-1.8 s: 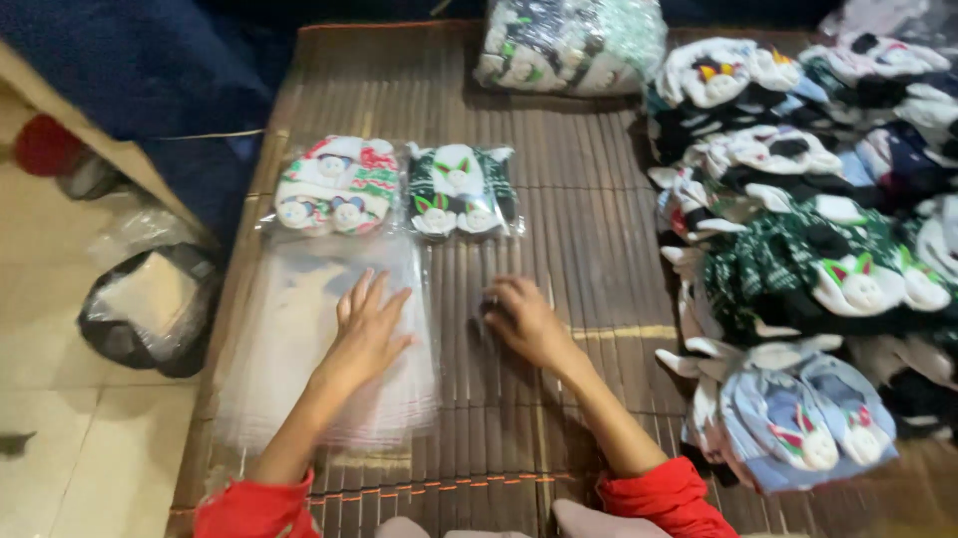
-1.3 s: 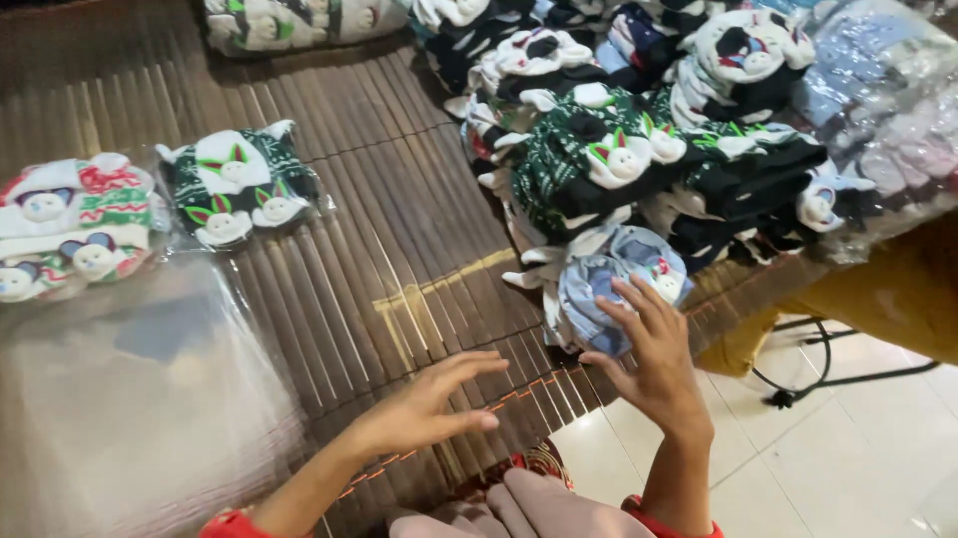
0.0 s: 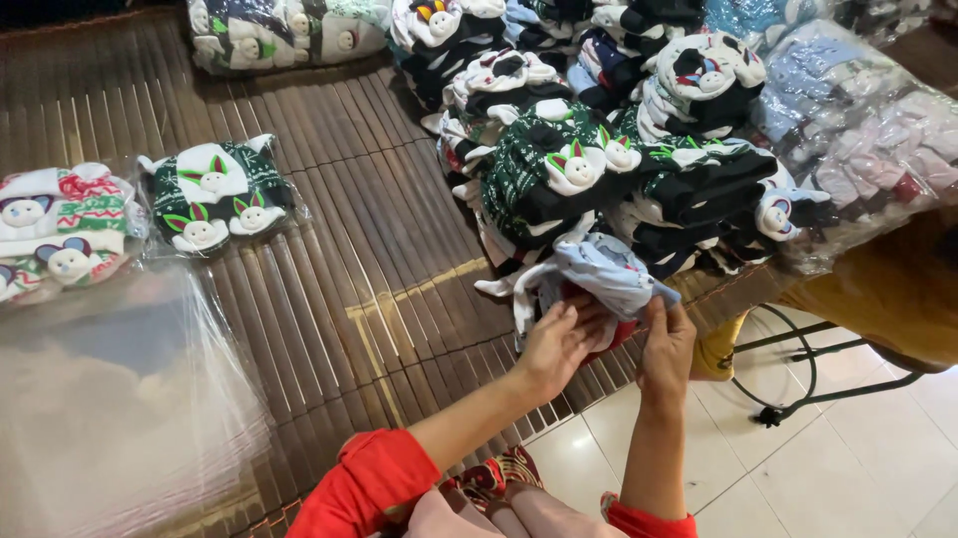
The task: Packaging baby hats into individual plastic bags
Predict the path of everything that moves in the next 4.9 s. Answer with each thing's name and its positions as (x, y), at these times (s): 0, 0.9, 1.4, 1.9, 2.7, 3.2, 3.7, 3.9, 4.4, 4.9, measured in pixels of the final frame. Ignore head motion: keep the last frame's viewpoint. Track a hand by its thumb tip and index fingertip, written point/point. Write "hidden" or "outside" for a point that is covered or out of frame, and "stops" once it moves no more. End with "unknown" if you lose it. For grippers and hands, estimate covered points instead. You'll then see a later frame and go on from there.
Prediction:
light blue baby hat with white ears: (602, 276) (405, 331) (376, 346) (371, 348) (377, 338) (376, 336) (382, 335) (379, 334) (365, 340) (376, 332)
light blue bunny bootie: (629, 276) (437, 323) (412, 330) (423, 328) (414, 349) hidden hidden hidden (428, 371) (428, 371)
light blue bunny bootie: (596, 284) (384, 350) (371, 362) (372, 372) (375, 361) (376, 365) (378, 370) (368, 365) (434, 323) (379, 374)
left hand: (576, 302)/(567, 294) (367, 305)/(402, 281) (377, 344)/(377, 315) (407, 382)/(400, 342) (383, 369)/(409, 343) (398, 368)/(416, 347) (381, 402)/(372, 342) (379, 408)/(350, 351) (372, 397)/(390, 377) (352, 401)/(376, 354)
right hand: (656, 297)/(646, 286) (421, 398)/(394, 366) (424, 369)/(405, 335) (437, 347)/(426, 328) (414, 386)/(395, 373) (418, 386)/(411, 377) (440, 397)/(424, 369) (416, 407)/(390, 378) (469, 343)/(468, 328) (394, 417)/(374, 387)

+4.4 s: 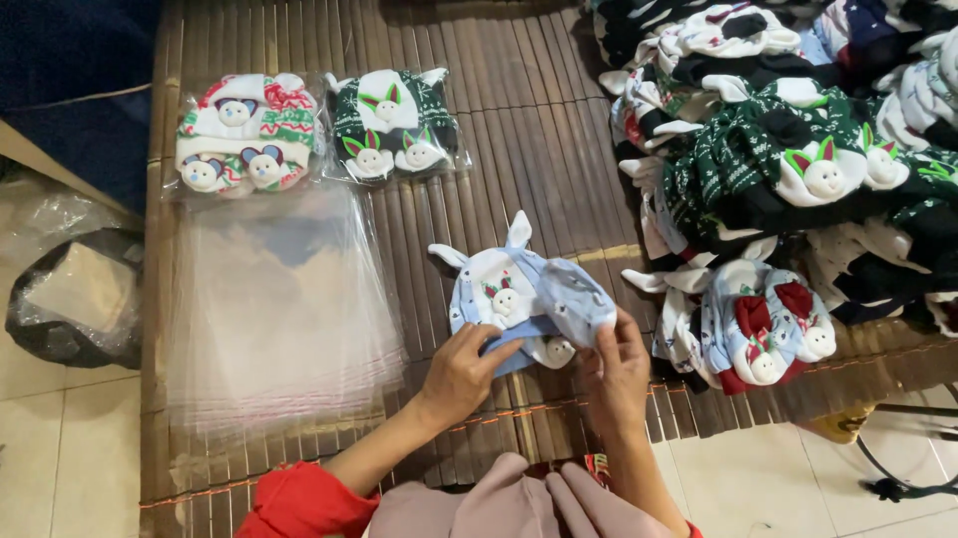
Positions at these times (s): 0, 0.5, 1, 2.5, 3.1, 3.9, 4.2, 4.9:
light blue bunny bootie: (576, 299) (514, 337) hidden hidden hidden hidden hidden (498, 371)
left hand: (496, 354)/(518, 341) (478, 353)/(511, 314) (499, 361)/(531, 338) (538, 331)/(544, 326) (544, 350)/(535, 342) (542, 337)/(542, 328) (541, 334)/(540, 326) (482, 366)/(494, 334)
right hand: (605, 328)/(603, 311) (508, 377)/(499, 345) (501, 384)/(494, 362) (545, 343)/(557, 335) (556, 341)/(562, 343) (543, 369)/(572, 331) (546, 364)/(574, 333) (494, 391)/(498, 363)

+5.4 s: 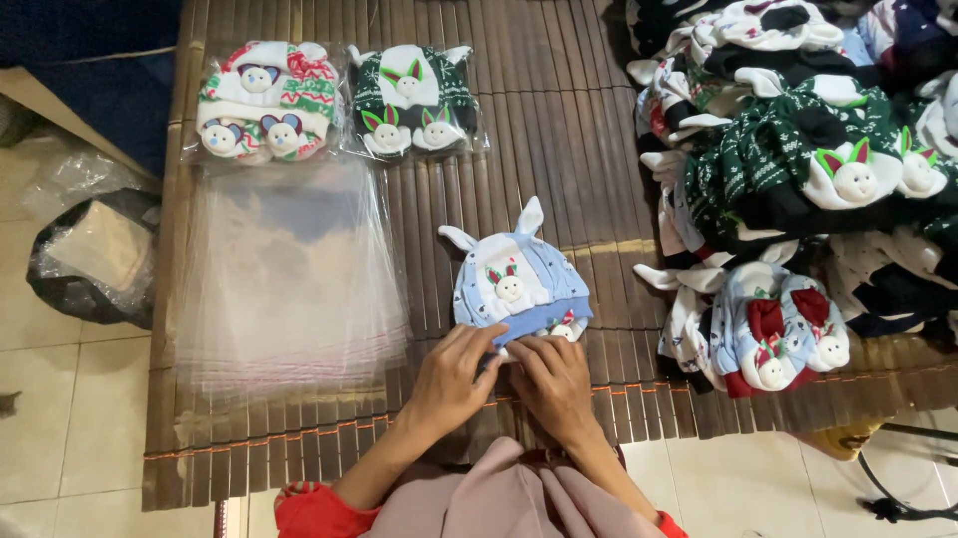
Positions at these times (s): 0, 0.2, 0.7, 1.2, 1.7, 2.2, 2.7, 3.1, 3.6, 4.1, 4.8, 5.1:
left hand: (498, 360)/(507, 330) (493, 363)/(504, 330) (489, 360)/(502, 347) (488, 362)/(499, 344) (492, 347)/(490, 342) (490, 355)/(491, 349) (502, 357)/(499, 338) (481, 345)/(454, 289) (548, 391)/(540, 332) (553, 379)/(543, 326) (558, 389)/(547, 321) (504, 365)/(477, 308)
right hand: (516, 357)/(505, 343) (516, 361)/(506, 345) (517, 366)/(509, 355) (517, 350)/(522, 340) (511, 345)/(516, 329) (515, 347)/(519, 335) (523, 345)/(518, 346) (533, 338)/(530, 336) (558, 330)/(561, 310) (560, 322)/(556, 327) (568, 342)/(556, 316) (531, 339)/(517, 317)

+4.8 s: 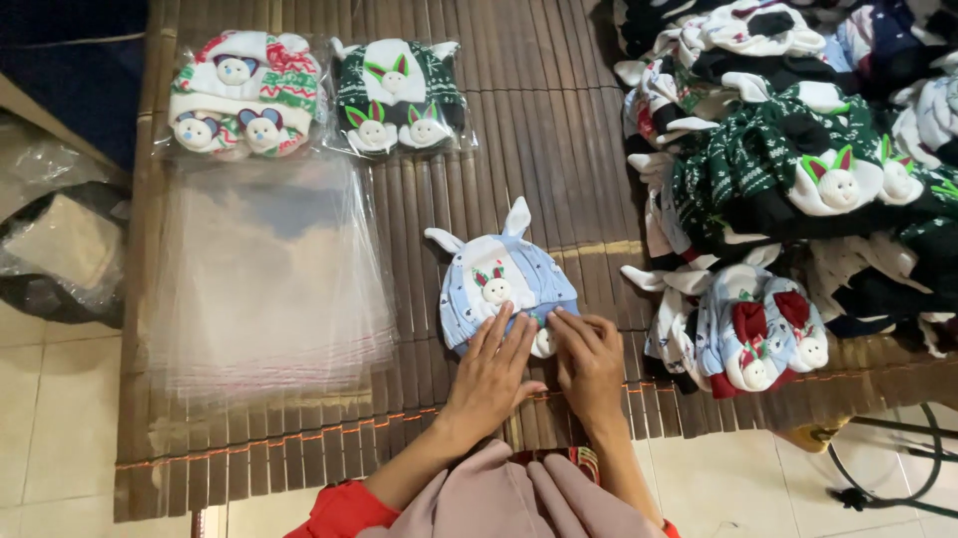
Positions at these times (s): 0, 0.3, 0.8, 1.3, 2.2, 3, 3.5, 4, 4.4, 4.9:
light blue baby hat with white ears: (506, 288) (494, 289) (493, 294) (498, 292) (551, 298) (590, 293) (631, 291) (555, 304) (549, 347) (536, 415)
light blue bunny bootie: hidden (486, 358) (493, 361) (494, 354) (539, 359) hidden hidden hidden hidden hidden
clear plastic bag: hidden hidden (276, 286) (298, 283) (386, 270) (446, 260) (460, 267) (466, 266) (464, 262) (473, 257)
left hand: (549, 389)/(537, 320) (495, 366)/(467, 309) (301, 349)/(288, 350) (402, 327)/(395, 317) (459, 377)/(443, 329) (479, 370)/(478, 349) (484, 357)/(480, 342) (482, 356)/(484, 350) (468, 357)/(468, 335) (485, 355)/(477, 315)
right hand: (558, 342)/(546, 316) (521, 339)/(507, 318) (411, 382)/(396, 370) (552, 298)/(561, 282) (501, 381)/(556, 324) (604, 328)/(618, 311) (631, 360)/(648, 351) (566, 354)/(579, 335) (578, 404)/(584, 380) (574, 462)/(575, 439)

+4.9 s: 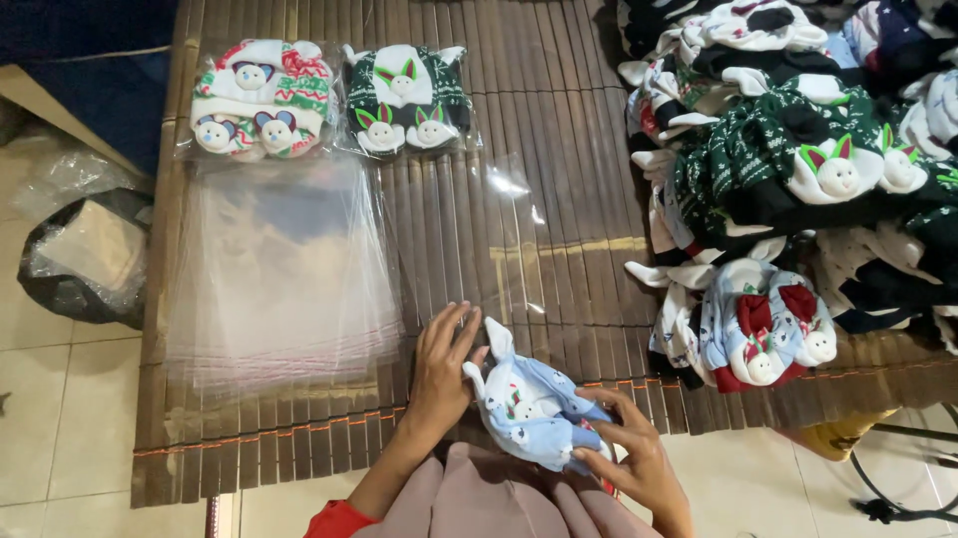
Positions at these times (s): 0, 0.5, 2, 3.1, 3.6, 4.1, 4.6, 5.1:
light blue baby hat with white ears: (536, 409) (554, 357) (512, 303) (498, 274) stops
light blue bunny bootie: hidden hidden (550, 328) (528, 325) (531, 326) (526, 321) stops
clear plastic bag: (476, 254) (473, 259) (496, 282) (499, 295) stops
left hand: (486, 350)/(479, 310) (472, 359)/(500, 317) (501, 399)/(525, 358) (478, 413)/(506, 386) (487, 417)/(507, 385) (487, 417)/(499, 393) (475, 420)/(487, 390) (436, 350)/(401, 302)
right hand: (573, 456)/(574, 434) (568, 415)/(577, 398) (507, 380)/(500, 338) (516, 412)/(524, 354) (473, 391)/(465, 339) (499, 408)/(489, 347) (545, 430)/(542, 418) (566, 328)/(582, 305)

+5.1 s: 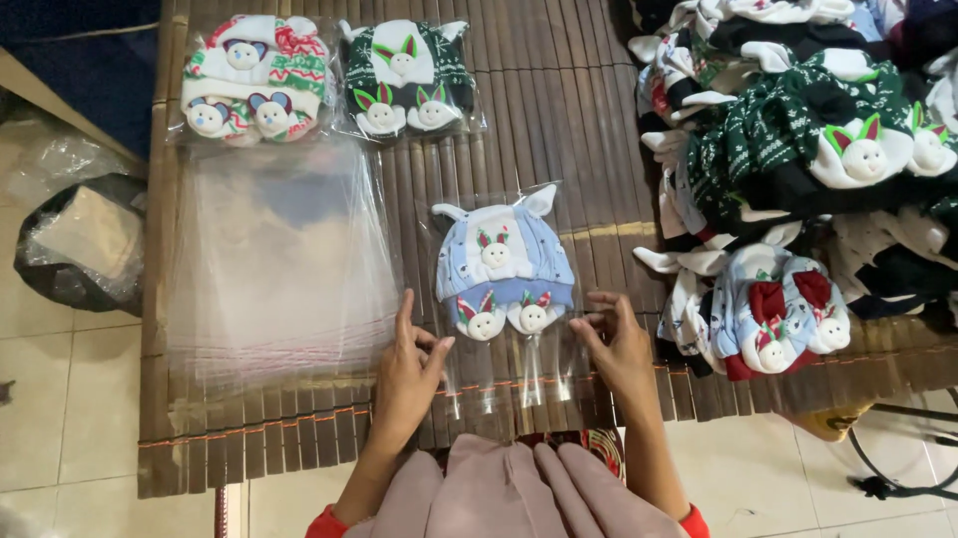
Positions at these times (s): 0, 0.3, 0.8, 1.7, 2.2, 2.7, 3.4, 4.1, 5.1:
light blue baby hat with white ears: (503, 262) (501, 262) (503, 258) (499, 266) (504, 278) (511, 287) (471, 204) (403, 48) (393, 54)
light blue bunny bootie: (531, 314) (531, 317) (536, 305) (529, 324) (532, 340) (536, 349) (499, 273) (435, 99) (426, 106)
light blue bunny bootie: (481, 320) (478, 321) (479, 310) (479, 326) (480, 336) (486, 346) (449, 278) (390, 101) (378, 101)
clear plastic bag: (506, 291) (505, 293) (504, 271) (502, 279) (506, 289) (512, 296) (474, 218) (406, 61) (396, 65)
left hand: (442, 345)/(405, 297) (436, 345)/(396, 292) (441, 339)/(421, 295) (455, 327)/(392, 277) (452, 328)/(438, 304) (462, 333)/(434, 289) (435, 256)/(408, 227) (382, 108)/(363, 71) (298, 155)/(242, 103)
right hand: (576, 322)/(592, 298) (578, 329)/(594, 297) (584, 327)/(604, 275) (554, 307)/(579, 272) (557, 322)/(574, 277) (562, 334)/(577, 290) (520, 252)/(543, 198) (448, 75)/(472, 35) (424, 140)/(416, 73)

